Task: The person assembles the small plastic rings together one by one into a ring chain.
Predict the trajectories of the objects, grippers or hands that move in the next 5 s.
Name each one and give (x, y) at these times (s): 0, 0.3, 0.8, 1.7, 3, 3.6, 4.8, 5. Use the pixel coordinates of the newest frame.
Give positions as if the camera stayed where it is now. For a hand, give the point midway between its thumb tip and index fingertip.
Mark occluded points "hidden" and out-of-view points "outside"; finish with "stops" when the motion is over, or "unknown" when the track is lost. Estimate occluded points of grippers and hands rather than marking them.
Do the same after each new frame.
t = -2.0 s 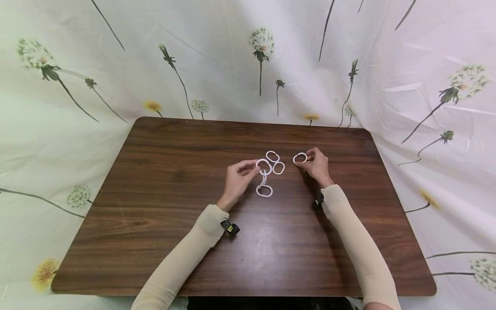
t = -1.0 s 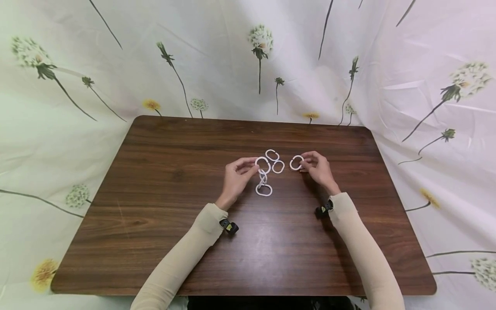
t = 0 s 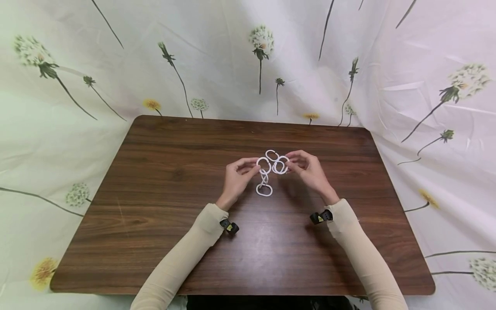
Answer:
white plastic ring: (282, 164) (280, 165) (277, 167) (275, 169) (275, 162) (273, 161) (261, 157) (258, 156)

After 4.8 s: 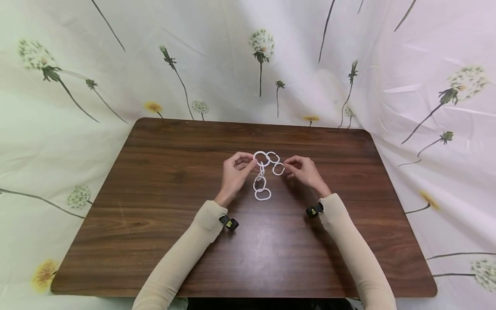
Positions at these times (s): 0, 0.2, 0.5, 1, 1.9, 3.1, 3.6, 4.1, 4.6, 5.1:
white plastic ring: (261, 158) (259, 158) (258, 159) (258, 160) (260, 163) (259, 164) (261, 166) stops
right hand: (275, 165) (274, 166) (273, 167) (270, 168) (271, 172) (270, 168) (267, 166) (265, 168) (262, 169) (265, 161)

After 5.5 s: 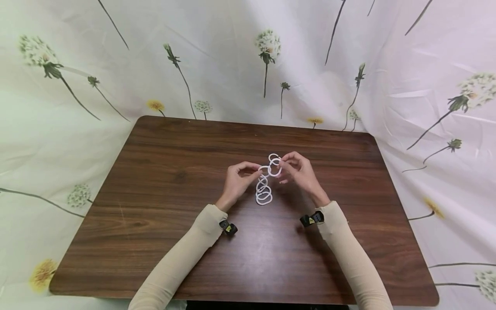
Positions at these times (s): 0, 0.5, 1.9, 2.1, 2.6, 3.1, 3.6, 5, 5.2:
white plastic ring: (274, 167) (273, 169) (270, 164) (269, 164) (268, 164) (263, 163) stops
right hand: (271, 163) (269, 165) (266, 169) (265, 169) (263, 172) (278, 159) (280, 158) (268, 160) (268, 161)

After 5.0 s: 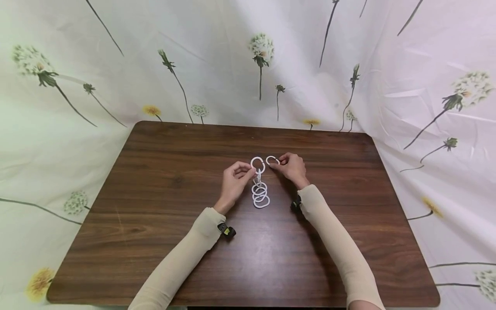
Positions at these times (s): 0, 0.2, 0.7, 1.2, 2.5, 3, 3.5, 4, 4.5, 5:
white plastic ring: (257, 164) (258, 165) (258, 165) (258, 165) (259, 165) (259, 166) (260, 168) (260, 169) (262, 169) (265, 171)
white plastic ring: (273, 161) (273, 161) (272, 163) (273, 165) (270, 169) (270, 171) (268, 170) (267, 166) (265, 164) (265, 161)

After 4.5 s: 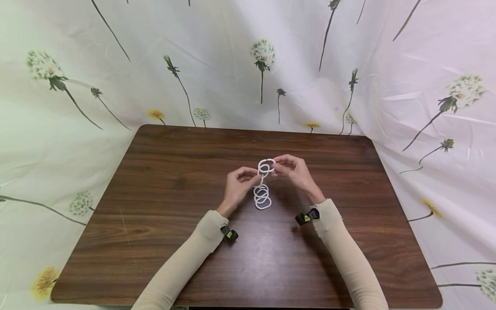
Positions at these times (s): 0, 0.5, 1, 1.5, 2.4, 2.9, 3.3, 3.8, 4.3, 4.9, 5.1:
white plastic ring chain: (262, 191) (262, 191) (262, 191) (262, 190) (260, 185) (257, 185) (256, 185) (255, 186) (255, 182) (255, 174) (254, 177)
white plastic ring: (263, 171) (266, 172) (266, 173) (264, 173) (255, 167) (252, 164) (249, 165) (243, 165) (234, 164) (229, 166) (230, 167)
white plastic ring: (267, 165) (266, 162) (265, 161) (262, 162) (253, 155) (249, 153) (246, 155) (240, 155) (228, 154) (217, 158) (218, 160)
left hand: (249, 174) (253, 176) (254, 173) (248, 166) (240, 160) (237, 157) (234, 159) (228, 159) (216, 157) (204, 159) (205, 162)
right hand: (263, 164) (263, 165) (262, 164) (260, 166) (261, 188) (254, 198) (255, 200) (261, 198) (270, 189) (285, 180) (284, 181)

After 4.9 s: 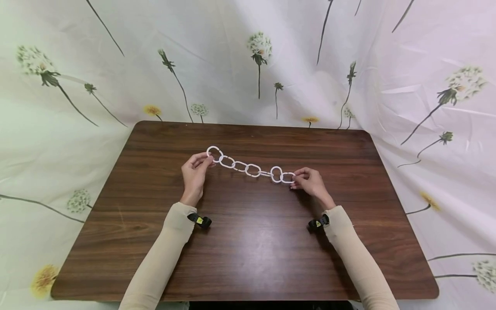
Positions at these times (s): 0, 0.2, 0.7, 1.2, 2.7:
white plastic ring chain: (253, 171) (252, 173) (246, 179) (251, 174) (256, 172)
white plastic ring: (227, 162) (228, 163) (226, 165) (226, 167) (231, 172)
white plastic ring: (215, 154) (215, 156) (217, 156) (214, 161) (219, 171)
left hand: (201, 156) (202, 158) (204, 158) (202, 162) (204, 172)

